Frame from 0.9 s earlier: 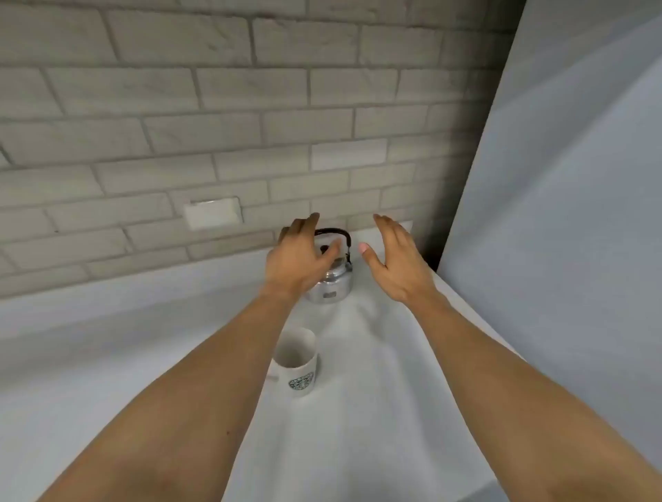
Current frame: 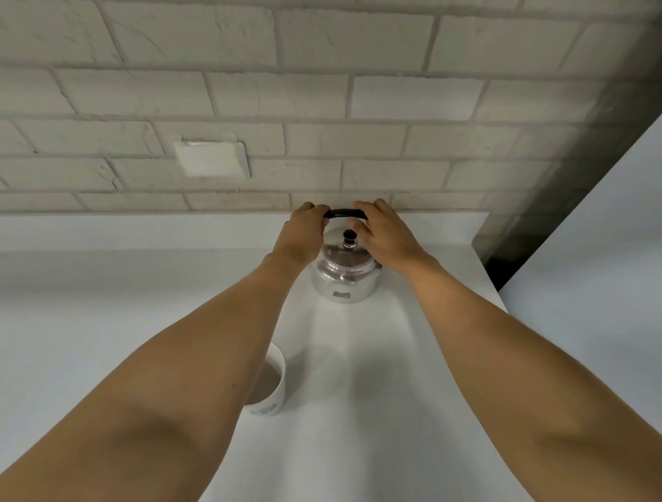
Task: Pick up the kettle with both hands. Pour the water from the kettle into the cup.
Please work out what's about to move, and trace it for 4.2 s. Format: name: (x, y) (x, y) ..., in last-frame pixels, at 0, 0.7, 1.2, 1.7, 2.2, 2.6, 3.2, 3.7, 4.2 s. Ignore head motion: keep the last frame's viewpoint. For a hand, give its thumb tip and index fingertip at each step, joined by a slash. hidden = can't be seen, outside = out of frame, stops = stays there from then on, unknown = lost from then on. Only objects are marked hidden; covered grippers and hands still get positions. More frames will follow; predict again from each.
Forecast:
silver kettle with black handle: (346, 265) (366, 320) (375, 380) (371, 403) (369, 405) (372, 406) (373, 400) stops
left hand: (321, 217)/(325, 219) (362, 334)/(359, 296) (380, 395)/(357, 324) (378, 409)/(340, 338) (366, 403)/(329, 336) (365, 399)/(330, 333) (360, 395)/(328, 328) stops
right hand: (354, 221)/(356, 209) (365, 251)/(368, 249) (370, 307)/(368, 296) (307, 336)/(302, 306) (266, 335)/(258, 314) (256, 337)/(248, 315) (247, 336)/(239, 316) (236, 341)/(237, 328) (235, 338)/(237, 324)

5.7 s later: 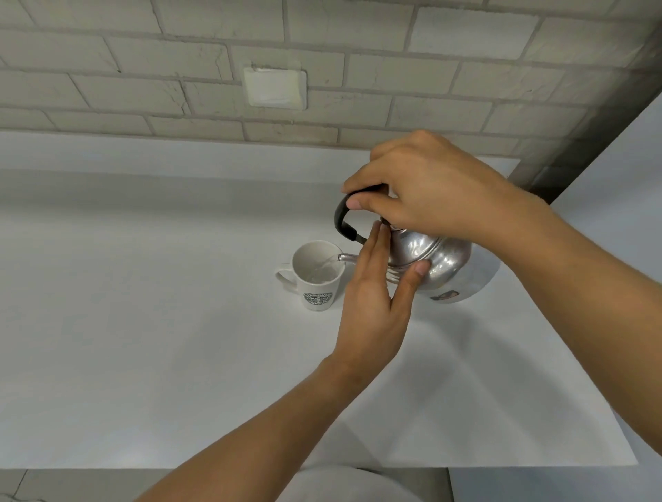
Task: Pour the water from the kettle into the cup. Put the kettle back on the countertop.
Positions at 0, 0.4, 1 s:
silver kettle with black handle: (430, 256) (428, 261) (413, 214)
left hand: (417, 257)/(389, 215) (405, 258)/(391, 239) (382, 168)/(385, 164)
right hand: (347, 193)/(338, 189) (415, 194)/(406, 175) (436, 161)/(438, 144)

